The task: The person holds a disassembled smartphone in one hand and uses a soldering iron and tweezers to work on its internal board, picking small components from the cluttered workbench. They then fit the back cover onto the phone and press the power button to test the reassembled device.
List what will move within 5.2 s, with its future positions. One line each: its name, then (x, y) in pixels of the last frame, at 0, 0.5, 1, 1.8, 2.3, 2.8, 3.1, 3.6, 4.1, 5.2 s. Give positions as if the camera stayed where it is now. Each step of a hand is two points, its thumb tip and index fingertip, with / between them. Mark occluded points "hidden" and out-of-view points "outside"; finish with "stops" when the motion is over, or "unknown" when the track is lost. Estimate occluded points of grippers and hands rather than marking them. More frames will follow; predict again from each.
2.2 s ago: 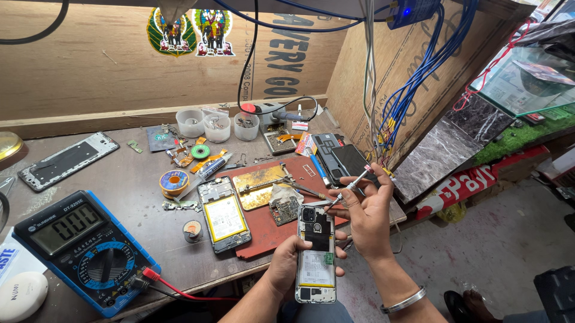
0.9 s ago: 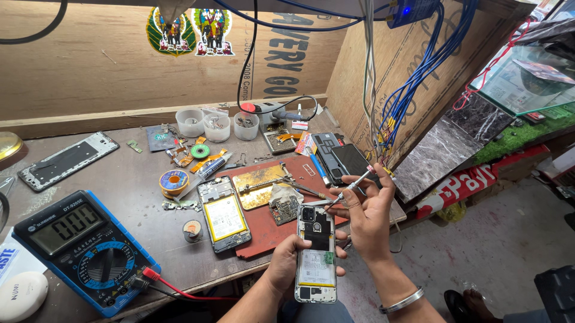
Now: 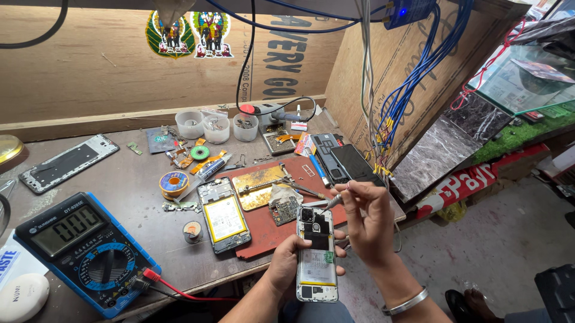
silver precision screwdriver with pink cap: (336, 200) (336, 195) (338, 201) (405, 285) (357, 220) (334, 189) (325, 177) (306, 169) (310, 170) (322, 164)
right hand: (342, 197)/(352, 187) (337, 197)/(352, 181) (343, 189)/(358, 185) (422, 297)/(381, 267) unknown

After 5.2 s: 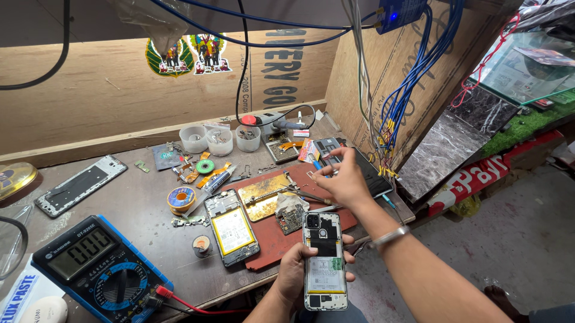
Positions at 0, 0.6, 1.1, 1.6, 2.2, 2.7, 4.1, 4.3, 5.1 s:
silver precision screwdriver with pink cap: (327, 169) (352, 209) (349, 213) (347, 201) (349, 193) (346, 194) (334, 204) (335, 202) (337, 191)
right hand: (317, 179)/(335, 157) (329, 213)/(348, 203) (327, 216)/(342, 211) (328, 209)/(338, 200) (346, 196)/(370, 167) (343, 197)/(363, 169) (329, 199)/(345, 185) (338, 194)/(346, 184) (334, 197)/(349, 167)

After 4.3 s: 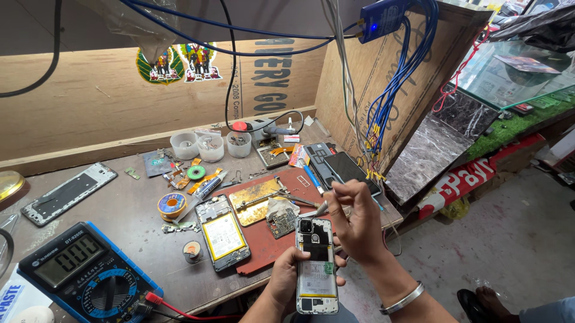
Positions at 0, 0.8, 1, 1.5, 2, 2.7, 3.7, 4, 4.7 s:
silver precision screwdriver with pink cap: (324, 205) (326, 195) (335, 177) (308, 181) (306, 177) (347, 219) (336, 225) (335, 227) (343, 207)
left hand: (306, 253)/(337, 241) (306, 253)/(335, 246) (307, 255)/(340, 243) (307, 253)/(342, 242) (304, 254)/(341, 240) (305, 252)/(334, 242) (307, 252)/(332, 248) (304, 253)/(331, 233) (300, 249)/(333, 229)
right hand: (327, 197)/(335, 187) (324, 200)/(337, 170) (334, 178)/(338, 147) (303, 193)/(300, 172) (307, 186)/(315, 160) (335, 240)/(356, 217) (323, 241)/(340, 222) (322, 239)/(337, 222) (344, 214)/(338, 187)

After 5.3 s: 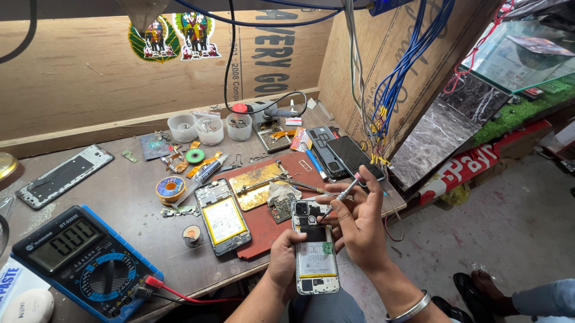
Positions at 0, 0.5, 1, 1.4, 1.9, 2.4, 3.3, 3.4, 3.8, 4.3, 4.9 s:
silver precision screwdriver with pink cap: (341, 196) (338, 196) (340, 196) (339, 196) (340, 195) (328, 208) (331, 209) (327, 208) (332, 211) (332, 196) (307, 159)
right hand: (337, 202)/(359, 167) (334, 202)/(354, 168) (336, 199)/(356, 167) (334, 200)/(354, 167) (336, 199)/(356, 166) (321, 221)/(335, 193) (329, 203)/(344, 195) (332, 205)/(339, 192) (338, 197)/(348, 191) (325, 208)/(338, 177) (306, 174)/(297, 149)

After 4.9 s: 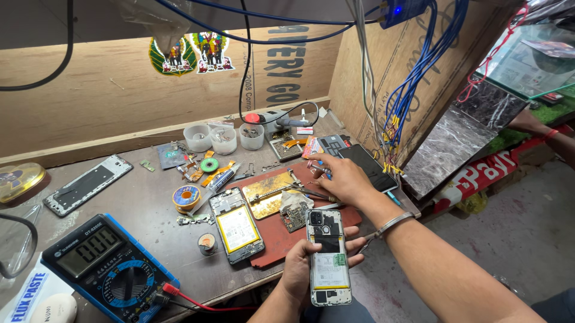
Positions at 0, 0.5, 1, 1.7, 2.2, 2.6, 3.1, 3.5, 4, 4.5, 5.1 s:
silver precision screwdriver with pink cap: (319, 168) (314, 172) (344, 200) (336, 229) (359, 193) (348, 206) (346, 206) (345, 206) (339, 211) (342, 210) (348, 208)
left hand: (318, 246)/(347, 224) (317, 246)/(348, 224) (312, 235)/(342, 224) (312, 236)/(339, 235) (311, 235)/(346, 221) (309, 236)/(342, 230) (309, 236)/(341, 231) (310, 237)/(342, 231) (310, 236)/(337, 235) stops
right hand: (318, 183)/(309, 157) (314, 180)/(317, 154) (333, 215)/(351, 190) (331, 237)/(342, 219) (359, 202)/(372, 164) (344, 212)/(365, 175) (343, 210)/(363, 175) (341, 212)/(360, 175) (331, 222)/(346, 185) (334, 222)/(352, 184) (341, 216)/(364, 180)

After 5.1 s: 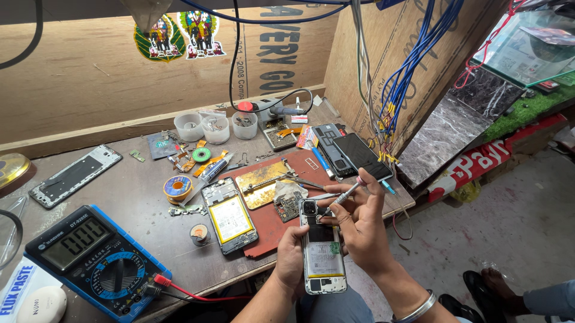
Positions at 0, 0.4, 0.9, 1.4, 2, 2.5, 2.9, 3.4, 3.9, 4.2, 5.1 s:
silver precision screwdriver with pink cap: (342, 197) (344, 197) (335, 205) (337, 204) (349, 197) (345, 201) (345, 200) (341, 201) (336, 206) (338, 203) (335, 209)
right hand: (336, 206)/(358, 169) (338, 204)/(361, 168) (326, 218)/(346, 181) (327, 217)/(352, 182) (337, 209)/(370, 171) (333, 213)/(363, 174) (334, 213)/(364, 175) (330, 214)/(357, 175) (334, 214)/(345, 192) (335, 209)/(349, 189) (339, 206)/(351, 186)

